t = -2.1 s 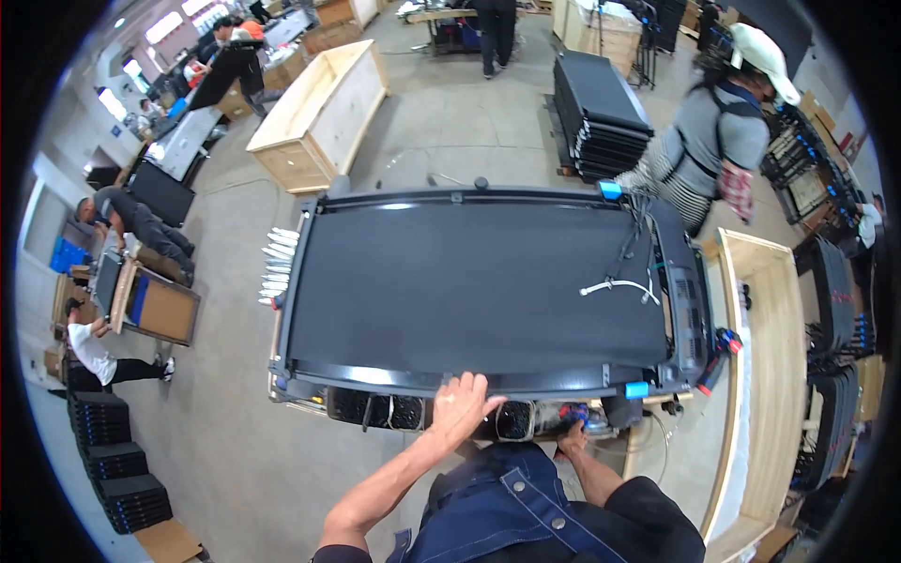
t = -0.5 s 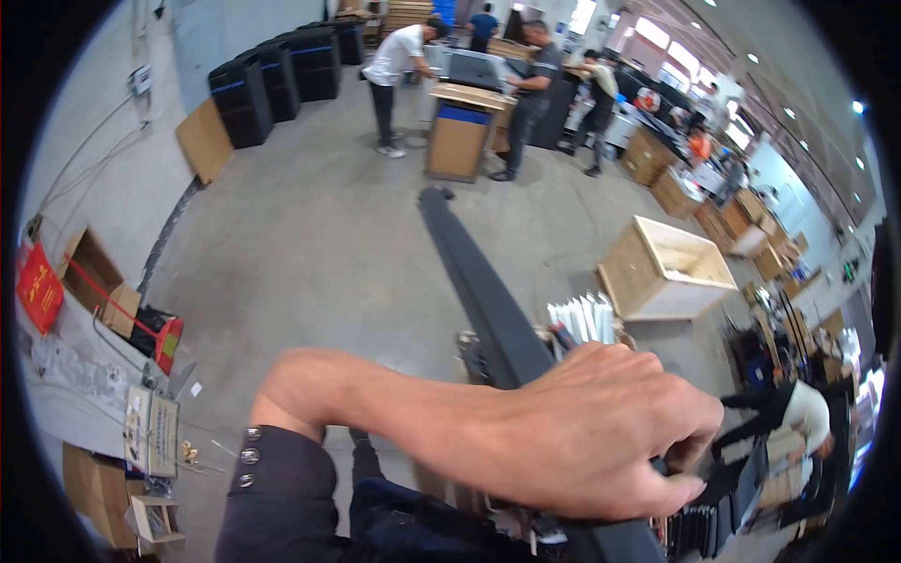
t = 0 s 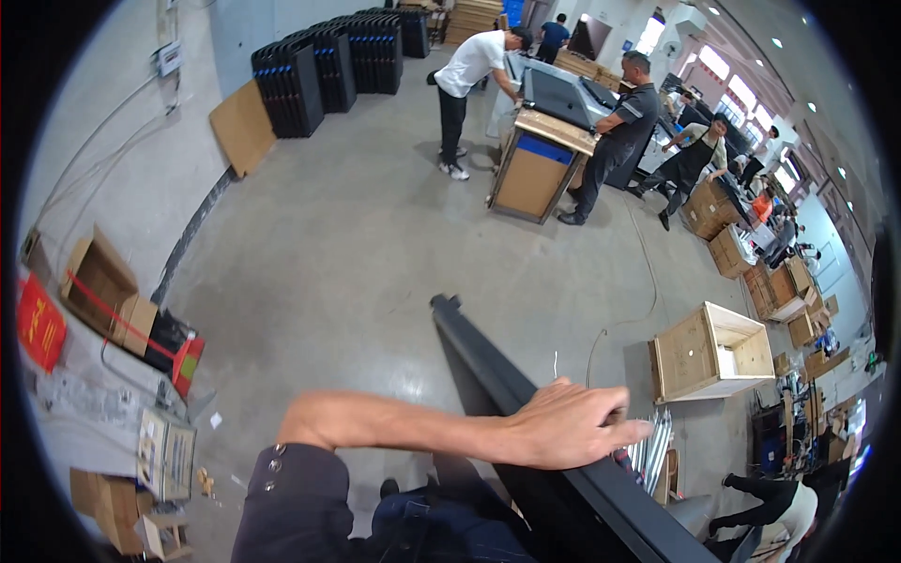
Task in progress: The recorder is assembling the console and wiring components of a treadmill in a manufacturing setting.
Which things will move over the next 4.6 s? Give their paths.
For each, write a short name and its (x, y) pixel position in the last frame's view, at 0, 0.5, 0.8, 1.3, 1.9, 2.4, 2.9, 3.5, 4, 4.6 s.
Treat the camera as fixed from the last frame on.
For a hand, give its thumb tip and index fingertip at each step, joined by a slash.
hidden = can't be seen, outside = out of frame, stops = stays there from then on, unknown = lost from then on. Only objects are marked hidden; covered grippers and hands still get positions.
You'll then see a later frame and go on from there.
assembled black treadmill base: (556, 472) (636, 219) (552, 222) (548, 196) (557, 196) (553, 156) (552, 183) stops
left hand: (643, 434)/(604, 429) (510, 152)/(499, 177) (447, 172)/(443, 189) (480, 183)/(479, 189) (494, 192)/(494, 197) (500, 152)/(505, 159) (488, 237)/(479, 241) (495, 362)/(489, 360) (482, 447)/(476, 440) (445, 452)/(438, 454)

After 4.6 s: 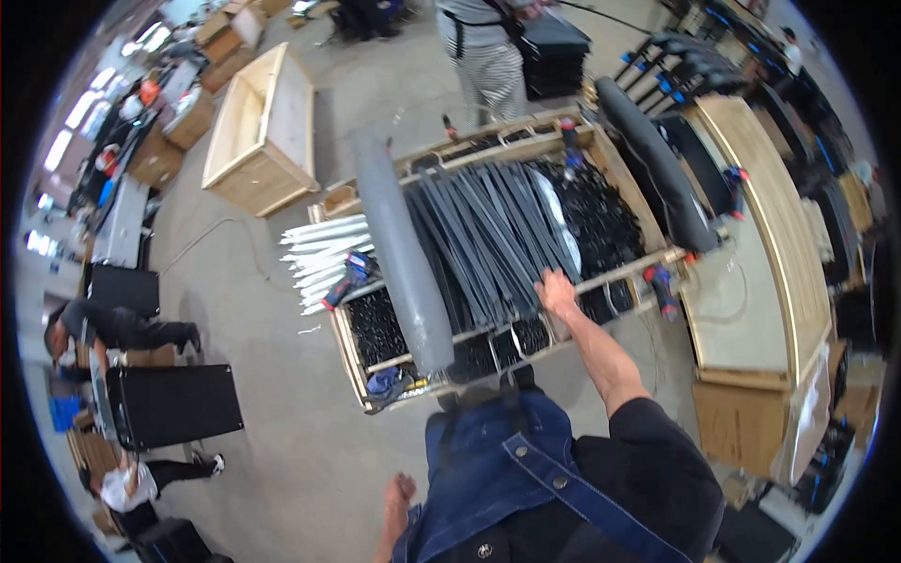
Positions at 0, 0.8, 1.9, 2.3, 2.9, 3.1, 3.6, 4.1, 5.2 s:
black metal crossbar: (542, 246) (524, 235) (582, 329) (561, 275) (560, 190) (587, 170) (588, 173) (650, 239) (542, 203)
black metal treadmill frame: hidden (541, 208) (541, 208) (541, 208) (557, 202) (573, 199) (554, 190) (580, 270) (580, 270)
running deck with black belt: hidden hidden hidden hidden hidden hidden hidden outside (520, 164)
left hand: (399, 467)/(405, 468) (464, 423)/(468, 422) (478, 273)/(487, 269) (525, 266)/(515, 261) (432, 330)/(448, 336) (456, 314)/(466, 322) (456, 314)/(460, 317) (492, 312)/(501, 318) (514, 270)/(511, 266)
right hand: (540, 285)/(549, 280) (549, 283)/(553, 293) (643, 376)/(649, 370) (628, 338)/(626, 334) (616, 261)/(620, 254) (624, 243)/(629, 242) (621, 252)/(627, 250) (667, 317)/(658, 325) (555, 228)/(550, 210)

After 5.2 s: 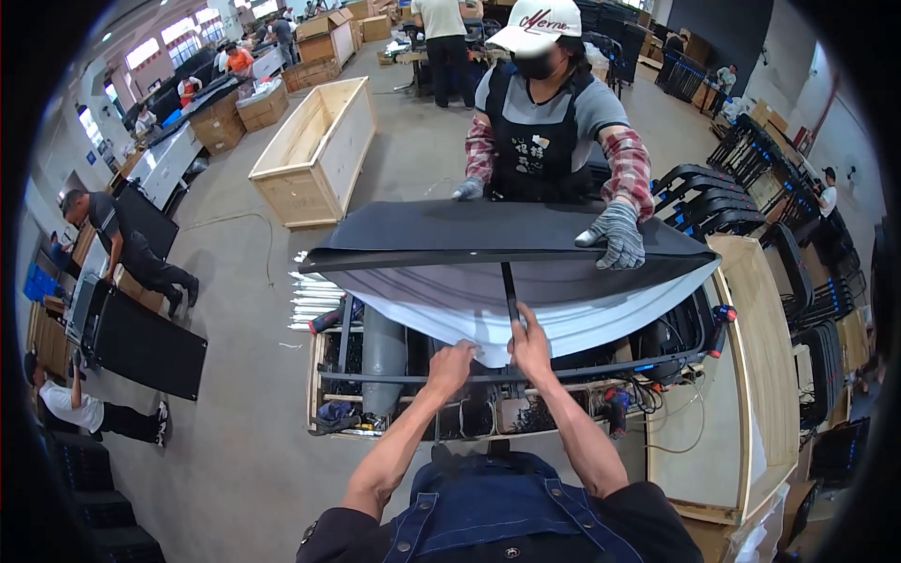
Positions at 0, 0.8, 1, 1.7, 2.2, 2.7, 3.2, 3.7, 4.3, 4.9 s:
black metal crossbar: (511, 298) (509, 310) (507, 320) hidden hidden hidden hidden hidden hidden hidden
running deck with black belt: (510, 260) (501, 265) (512, 262) (498, 291) (491, 293) (487, 294) (489, 294) (535, 295) (517, 297) (530, 312)
left hand: (471, 349)/(471, 346) (393, 264)/(409, 261) (402, 252)/(418, 257) (399, 361)/(403, 368) (393, 368)/(398, 373) (396, 386)/(402, 389) (382, 384)/(402, 374) (360, 377)/(383, 371) (392, 341)/(402, 344) (417, 374)/(425, 381)
right hand: (515, 323)/(518, 306) (508, 325)/(514, 306) (509, 330)/(515, 312) (674, 328)/(666, 335) (673, 331)/(665, 344) (663, 348)/(660, 356) (664, 363)/(669, 362) (655, 366)/(665, 361) (699, 389)/(701, 388) (690, 387)/(690, 387)

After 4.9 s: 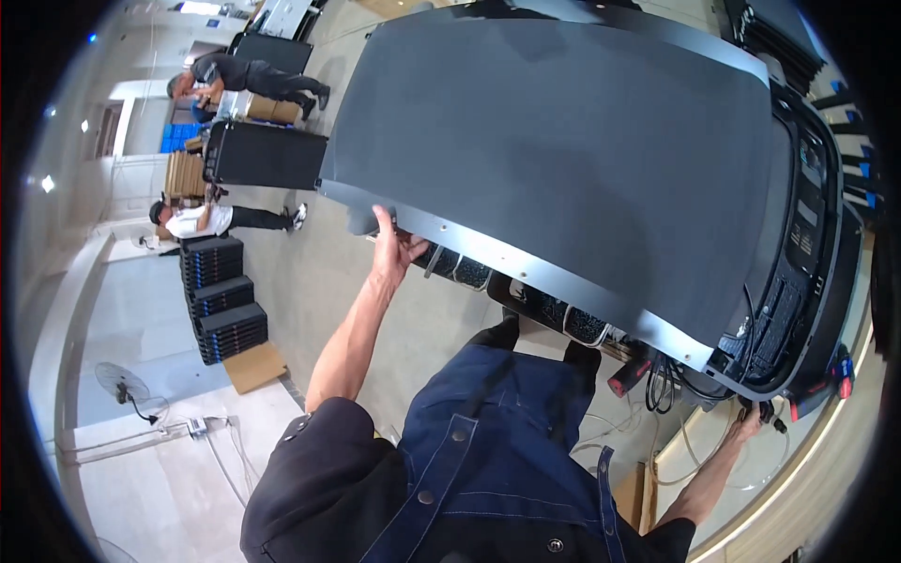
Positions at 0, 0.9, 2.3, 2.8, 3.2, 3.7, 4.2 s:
running deck with black belt: (563, 162) (497, 120) (497, 120) (497, 120) (497, 120) (497, 121) (497, 129)
black pneumatic screwdriver: (753, 410) outside (529, 305) (518, 290) (456, 224) (440, 201) (495, 223)
black bolt: hidden hidden (420, 289) (453, 260) (466, 231) hidden hidden
left hand: (380, 203)/(413, 209) (444, 250)/(448, 249) (408, 293)/(422, 281) (442, 250)/(459, 253) (448, 227)/(475, 250) (413, 188)/(426, 189) (360, 201)/(394, 189)
right hand: (754, 399)/(756, 399) outside (500, 288)/(533, 253) (467, 267)/(512, 239) (401, 220)/(398, 182) (394, 220)/(382, 184) (418, 228)/(459, 183)

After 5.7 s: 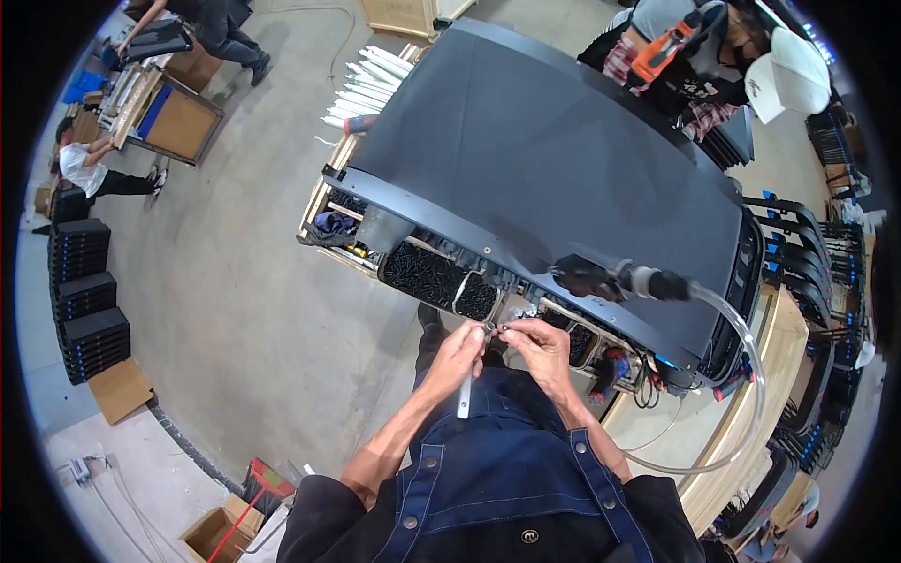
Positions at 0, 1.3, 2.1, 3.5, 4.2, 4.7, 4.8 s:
black pneumatic screwdriver: (605, 279) (613, 250) (621, 271) (614, 264) (610, 267) (622, 266) (617, 272)
small silver wrench: (467, 383) (530, 325) (533, 319) (531, 320) (556, 317) (472, 282) (461, 294)
left hand: (481, 332)/(491, 330) (551, 269)/(550, 277) (553, 272)/(558, 273) (552, 271)/(555, 259) (539, 257)/(548, 254) (488, 283)/(484, 297) (457, 272)/(454, 283)
right hand: (508, 335)/(506, 327) (582, 289)/(582, 225) (572, 289)/(595, 251) (580, 286)/(605, 251) (576, 292)/(593, 238) (583, 255)/(614, 227) (581, 251)/(611, 231)

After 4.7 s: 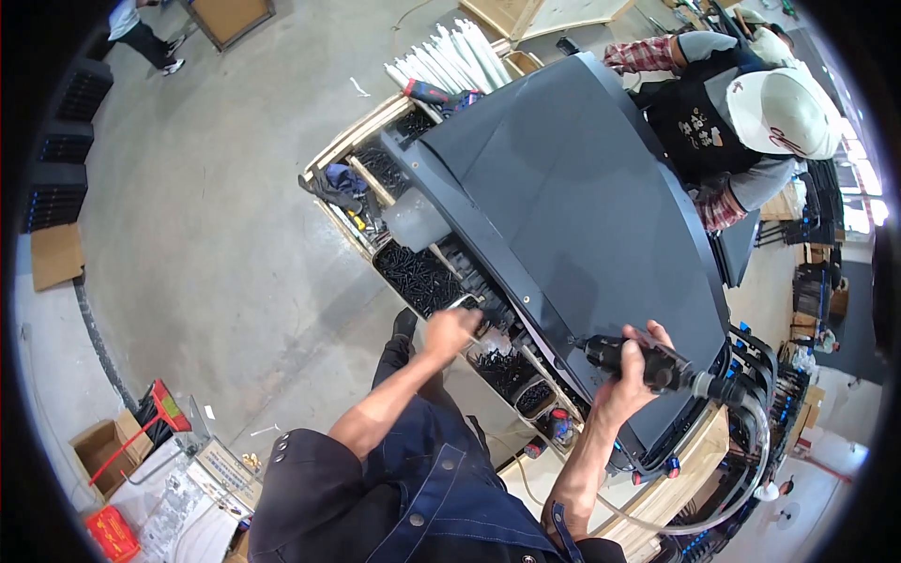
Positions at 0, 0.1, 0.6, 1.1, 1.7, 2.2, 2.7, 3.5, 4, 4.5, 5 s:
black pneumatic screwdriver: (641, 363) (633, 366) (639, 464) (607, 545) (599, 467) (603, 462) (603, 462) (603, 462) (603, 462) hidden hidden
orange pneumatic screwdriver: hidden hidden hidden hidden hidden hidden (567, 461) (601, 552) (623, 534) (650, 513) (674, 491)
small black screw: hidden hidden hidden hidden hidden hidden hidden (516, 394) (568, 466) (603, 458) (625, 444)
left hand: (479, 313)/(467, 323) (452, 290)/(442, 298) (530, 329)/(536, 336) (509, 295)/(519, 299) (441, 382)/(435, 383) (471, 346)/(471, 338) (448, 340)/(450, 334) (516, 387)/(520, 393) (563, 463)/(566, 463) (602, 457)/(604, 455) (621, 440)/(618, 451)
right hand: (618, 344)/(651, 329) (615, 339)/(645, 330) (635, 456)/(649, 452) (605, 530)/(603, 536) (591, 457)/(593, 458) (558, 471)/(560, 467) (572, 442)/(578, 441) outside/(620, 545) (633, 533)/(642, 519) (654, 509)/(664, 499) (666, 472)/(685, 469)

